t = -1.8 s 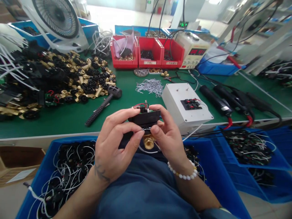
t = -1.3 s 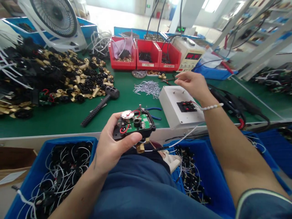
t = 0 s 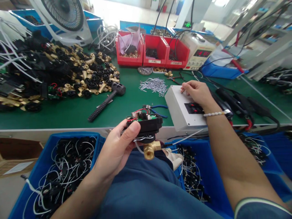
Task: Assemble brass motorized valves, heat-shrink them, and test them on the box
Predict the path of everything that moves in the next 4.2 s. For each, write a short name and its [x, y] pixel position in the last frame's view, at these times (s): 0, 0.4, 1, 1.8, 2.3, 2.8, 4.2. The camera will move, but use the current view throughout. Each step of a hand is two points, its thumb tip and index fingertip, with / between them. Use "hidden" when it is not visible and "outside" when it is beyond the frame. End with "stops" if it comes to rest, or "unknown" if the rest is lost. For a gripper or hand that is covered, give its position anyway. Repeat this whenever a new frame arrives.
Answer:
assembled brass valve with black actuator: [146, 129] [148, 128] [147, 126] [147, 125] [147, 126] [142, 121] [144, 125]
left hand: [142, 117]/[147, 119] [139, 116]/[146, 119] [136, 116]/[143, 114] [135, 117]/[141, 115] [136, 115]/[145, 113] [128, 114]/[142, 111] [128, 118]/[146, 114]

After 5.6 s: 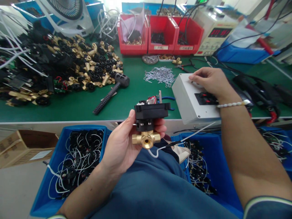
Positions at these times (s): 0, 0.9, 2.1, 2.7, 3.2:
assembled brass valve with black actuator: [149, 117] [128, 122] [153, 119] stops
left hand: [135, 111]/[156, 112] [134, 115]/[147, 115] [155, 120]/[145, 104] [149, 117]/[151, 109] [149, 115]/[152, 109]
right hand: [188, 78]/[191, 80] [186, 79]/[188, 76] [220, 53]/[218, 52] [161, 130]/[164, 106] [160, 129]/[160, 107]

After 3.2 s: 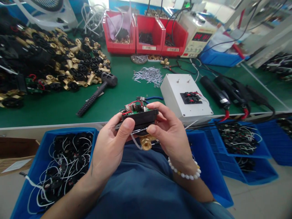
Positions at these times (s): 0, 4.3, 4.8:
left hand: [133, 116]/[138, 109] [161, 123]/[160, 125] [3, 48]/outside

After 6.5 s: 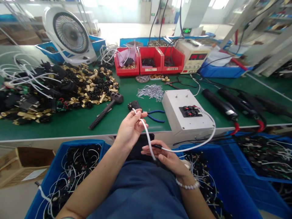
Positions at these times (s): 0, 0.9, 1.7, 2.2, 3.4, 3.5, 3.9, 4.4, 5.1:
black actuator housing with white cable: [135, 108] [137, 112] [138, 113] [137, 112] [128, 113] [126, 111] [145, 128] [147, 149] [146, 145]
white test lead with black connector: [205, 142] [221, 153] [221, 137] [219, 139] [178, 141] stops
left hand: [139, 113]/[140, 111] [161, 151]/[163, 146] [158, 151]/[161, 149] [155, 150]/[158, 149] [126, 116]/[122, 117] [126, 118]/[121, 119] [137, 149]/[137, 146] [140, 159]/[141, 138] [140, 159]/[137, 152]
right hand: [159, 155]/[152, 144] [178, 142]/[174, 134] [185, 141]/[176, 143] [177, 145]/[170, 144] [181, 87]/[178, 91] [180, 89]/[177, 87] [150, 128]/[137, 120] [160, 155]/[136, 126] [146, 166]/[145, 132]

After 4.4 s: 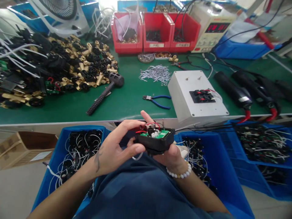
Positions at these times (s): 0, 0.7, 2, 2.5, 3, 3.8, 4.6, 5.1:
black actuator housing with white cable: [155, 137] [153, 133] [151, 137] [153, 136] [152, 137] [133, 119] [126, 92] [126, 93]
brass valve body with round black mount: hidden hidden hidden hidden hidden hidden [86, 95] [141, 131]
left hand: [146, 148]/[148, 125] [147, 148]/[144, 141] [139, 143]/[140, 142] [137, 141]/[141, 141] [139, 144]/[140, 140] [119, 112]/[118, 107] [94, 100]/[84, 93] [140, 141]/[140, 119]
right hand: [172, 145]/[141, 112] [154, 155]/[152, 119] [143, 161]/[151, 122] [147, 162]/[153, 122] [145, 166]/[153, 123] [128, 131]/[137, 111] [134, 119]/[129, 117] [142, 148]/[139, 125]

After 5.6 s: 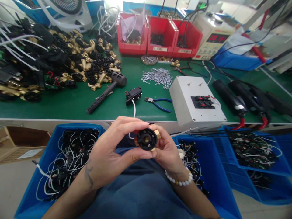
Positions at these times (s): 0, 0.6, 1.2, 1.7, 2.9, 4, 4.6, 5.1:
brass valve body with round black mount: [147, 139] [141, 142] [133, 126] [144, 137] [134, 124] [136, 138] [137, 129] [134, 128]
blue-handled cutting pliers: [157, 102] [157, 102] [156, 102] [152, 113] [160, 140] [161, 139] [161, 139] [159, 139]
left hand: [150, 153]/[151, 124] [135, 123]/[139, 130] [126, 117]/[141, 120] [141, 135]/[149, 132] [149, 136]/[139, 110] [156, 140]/[145, 129] [156, 137]/[145, 120] [152, 135]/[141, 119]
right hand: [146, 155]/[143, 128] [137, 158]/[139, 133] [155, 106]/[158, 103] [163, 116]/[158, 125] [156, 132]/[144, 154] [156, 128]/[154, 163] [154, 132]/[147, 160] [154, 131]/[145, 159]

